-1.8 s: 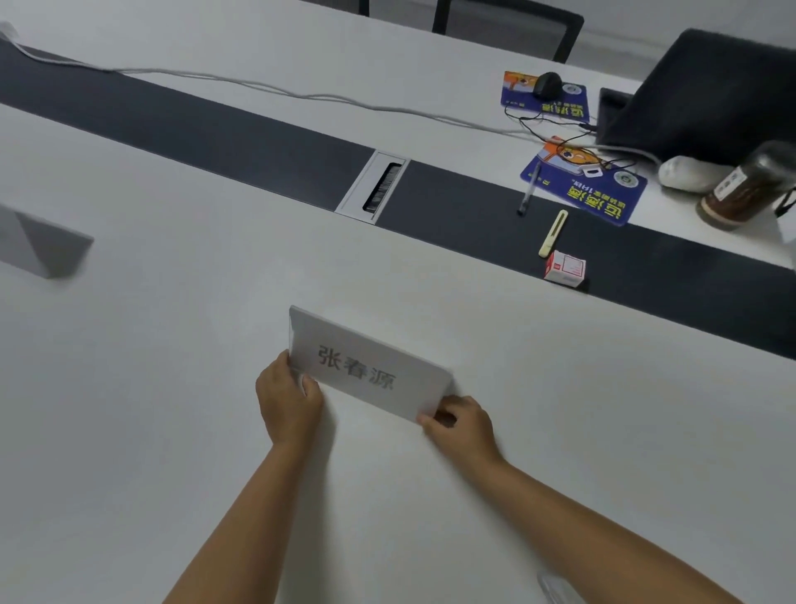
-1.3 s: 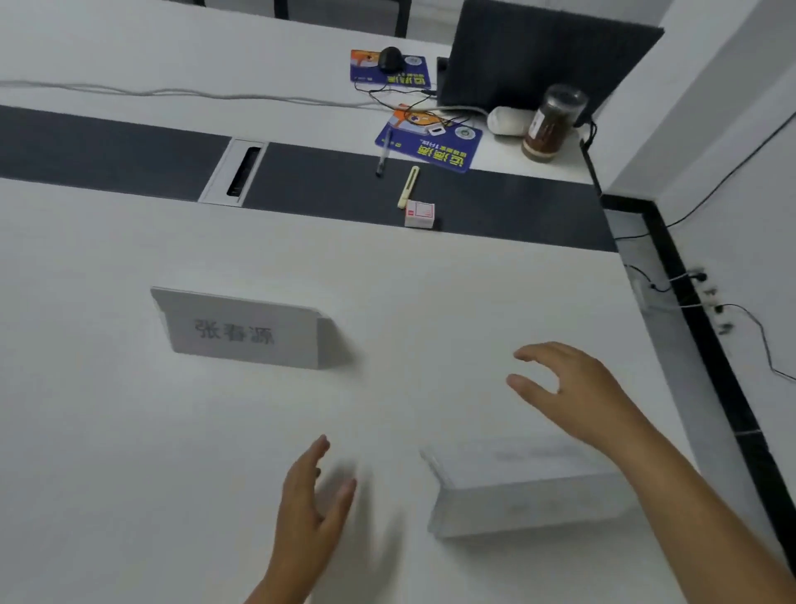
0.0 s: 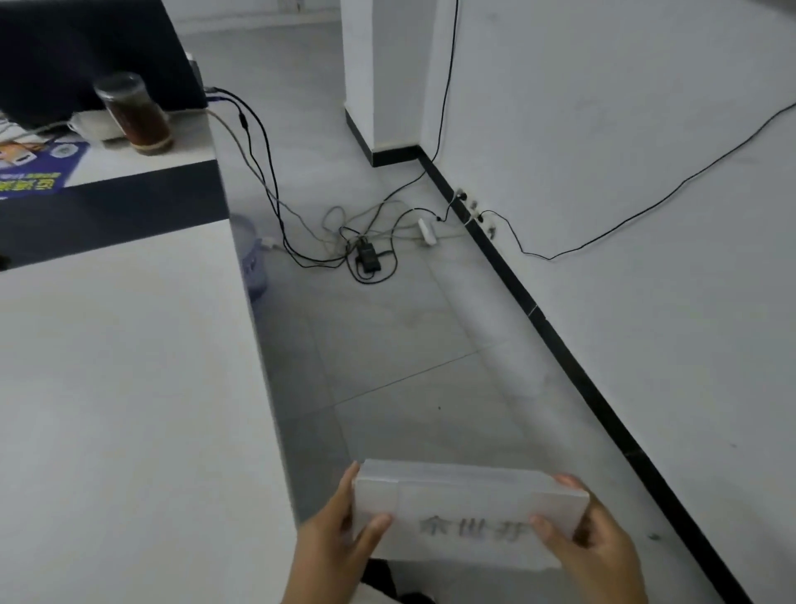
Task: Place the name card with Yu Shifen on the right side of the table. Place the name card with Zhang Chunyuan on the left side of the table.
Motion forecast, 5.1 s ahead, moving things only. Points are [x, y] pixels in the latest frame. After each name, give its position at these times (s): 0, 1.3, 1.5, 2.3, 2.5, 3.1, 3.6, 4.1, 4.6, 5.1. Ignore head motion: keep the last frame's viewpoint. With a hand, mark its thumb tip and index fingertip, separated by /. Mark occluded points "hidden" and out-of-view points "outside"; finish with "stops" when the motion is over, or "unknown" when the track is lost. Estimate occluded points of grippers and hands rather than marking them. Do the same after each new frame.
Yu Shifen name card: [470, 517] [189, 248] [149, 293] outside [30, 207] [56, 240] [66, 256] [67, 258] [56, 245] [56, 245]
Zhang Chunyuan name card: hidden hidden hidden [117, 345] [117, 345] [117, 345] [117, 345] [117, 345] [117, 345] [115, 329]
right hand: [522, 525]/[540, 485] [183, 197]/[156, 184] [136, 242]/[103, 231] outside [6, 149]/outside [35, 187]/[13, 182] [63, 198]/[55, 202] [63, 196]/[59, 200] [110, 217]/[80, 210] [98, 283]/[48, 275]

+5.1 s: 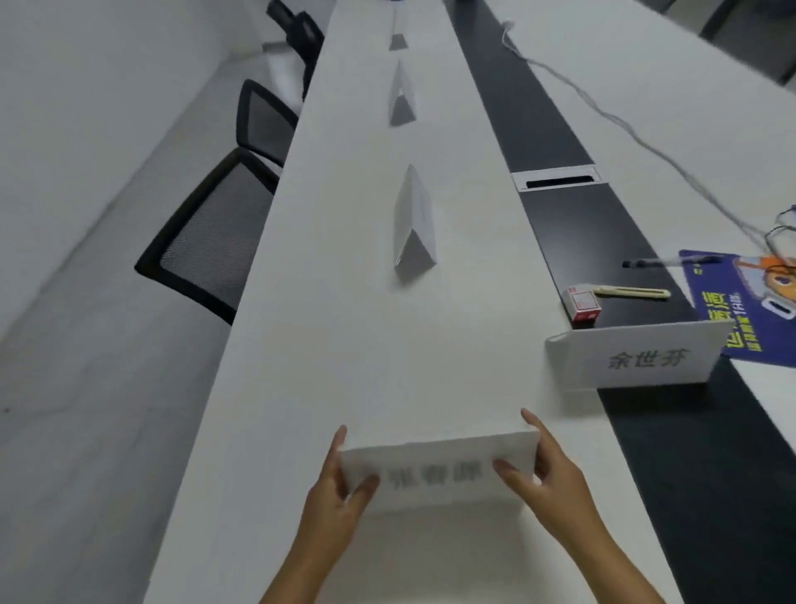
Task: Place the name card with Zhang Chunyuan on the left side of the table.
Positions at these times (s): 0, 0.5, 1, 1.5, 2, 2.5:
Zhang Chunyuan name card: [437, 473] outside outside outside outside outside
left hand: [379, 474]/[350, 422] [523, 593]/[526, 520] outside outside outside outside
right hand: [491, 461]/[512, 405] outside outside unknown

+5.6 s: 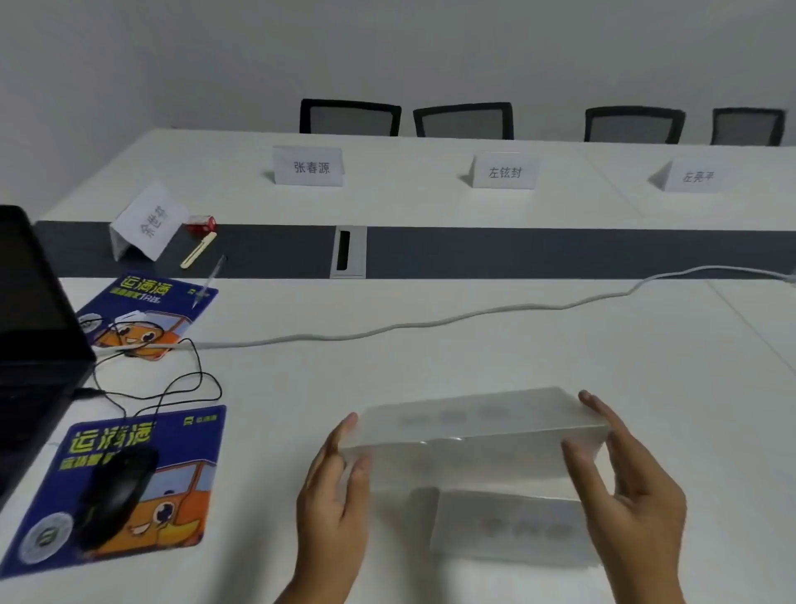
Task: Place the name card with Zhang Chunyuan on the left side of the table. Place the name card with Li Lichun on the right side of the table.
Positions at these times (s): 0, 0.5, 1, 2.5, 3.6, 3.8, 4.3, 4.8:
Zhang Chunyuan name card: [473, 440] [303, 405] [302, 404] [278, 397] stops
Li Lichun name card: [516, 528] [516, 528] [516, 528] [516, 528] [540, 425] [622, 381] [615, 390] [618, 394]
left hand: [369, 449]/[359, 405] [240, 392]/[234, 370] [226, 422]/[229, 412] [402, 545]/[402, 489] [467, 412]/[459, 378] [551, 368]/[532, 338] [566, 365]/[547, 346] [563, 405]/[576, 414]
right hand: [555, 450]/[563, 394] [346, 397]/[367, 369] [349, 418]/[352, 426] [531, 579]/[548, 549] [621, 391]/[618, 365] [696, 361]/[703, 331] [670, 388]/[678, 365] [684, 410]/[673, 410]

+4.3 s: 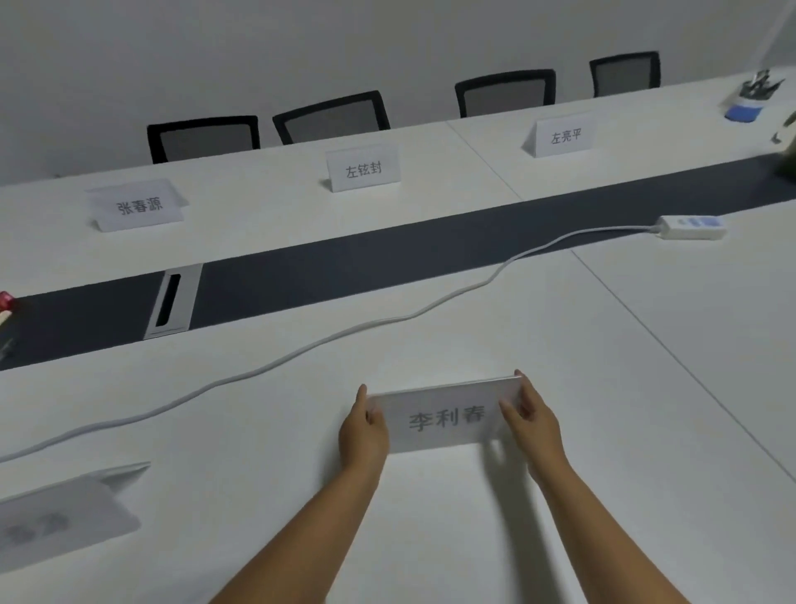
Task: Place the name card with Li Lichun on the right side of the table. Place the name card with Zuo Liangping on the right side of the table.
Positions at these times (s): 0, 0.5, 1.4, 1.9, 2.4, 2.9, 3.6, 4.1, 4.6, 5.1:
Zuo Liangping name card: [282, 600] [282, 600] [282, 600] [282, 600] [282, 600] [282, 600] outside hidden outside outside
left hand: [373, 405]/[360, 381] [390, 446]/[388, 464] [388, 432]/[384, 449] [388, 436]/[384, 454] [391, 443]/[378, 433] outside/[52, 602] outside unknown
right hand: [499, 402]/[511, 369] [524, 420]/[516, 421] [524, 420]/[517, 426] [522, 415]/[520, 426] [514, 430]/[521, 420] outside/[324, 536] outside unknown

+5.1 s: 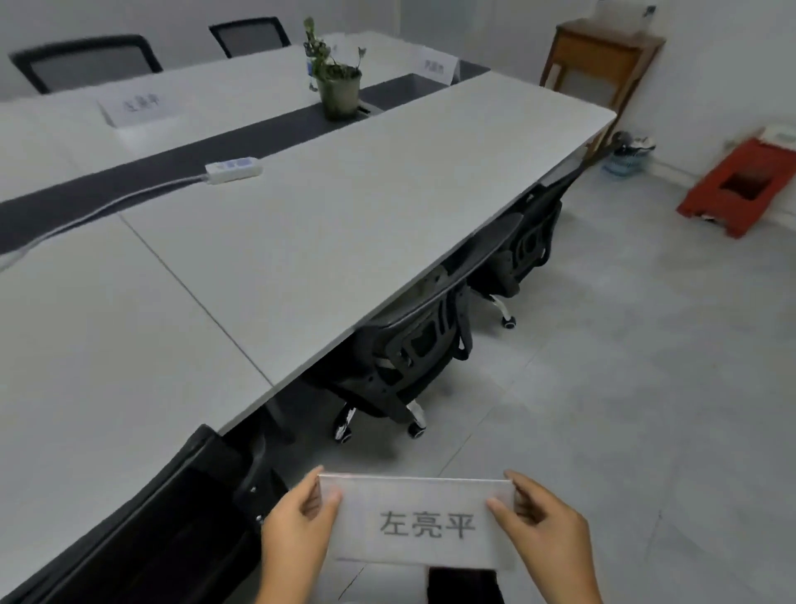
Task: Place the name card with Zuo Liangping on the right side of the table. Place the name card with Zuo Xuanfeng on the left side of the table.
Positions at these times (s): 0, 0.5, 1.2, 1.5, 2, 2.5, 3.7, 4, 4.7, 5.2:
Zuo Liangping name card: [420, 522] [268, 321] [192, 288] [181, 227] [288, 176] [279, 189] [280, 198] stops
left hand: [339, 496]/[325, 468] [172, 327]/[142, 329] [137, 305]/[112, 316] [118, 232]/[62, 227] [254, 186]/[227, 182] [250, 200]/[220, 201] [250, 230]/[249, 233] [250, 231]/[249, 234] [254, 233]/[249, 234] [254, 230]/[255, 238]
right hand: [487, 505]/[498, 476] [321, 286]/[312, 263] [227, 251]/[224, 245] [232, 208]/[226, 203] [318, 151]/[318, 147] [310, 181]/[316, 169] [321, 195]/[321, 199] [318, 193]/[318, 192] [319, 192]/[321, 200] [321, 198]/[327, 197]

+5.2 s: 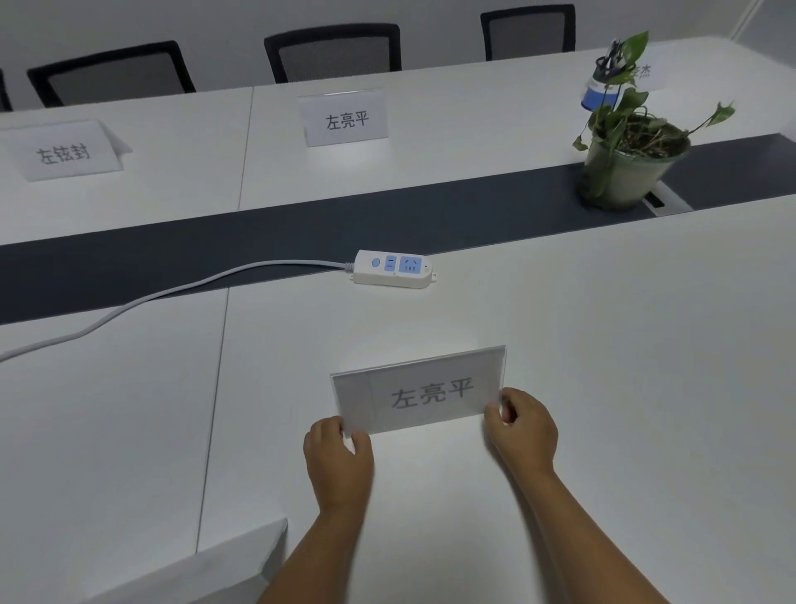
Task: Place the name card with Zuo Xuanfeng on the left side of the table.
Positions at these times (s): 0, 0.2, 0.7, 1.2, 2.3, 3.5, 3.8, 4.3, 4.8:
Zuo Xuanfeng name card: [205, 573] [205, 573] [205, 573] [209, 587] hidden outside outside outside outside
left hand: [352, 433]/[350, 437] [350, 431]/[351, 436] [370, 493]/[350, 452] outside unknown
right hand: [493, 408]/[505, 422] [494, 406]/[505, 422] [500, 453]/[506, 427] outside/[280, 508] unknown

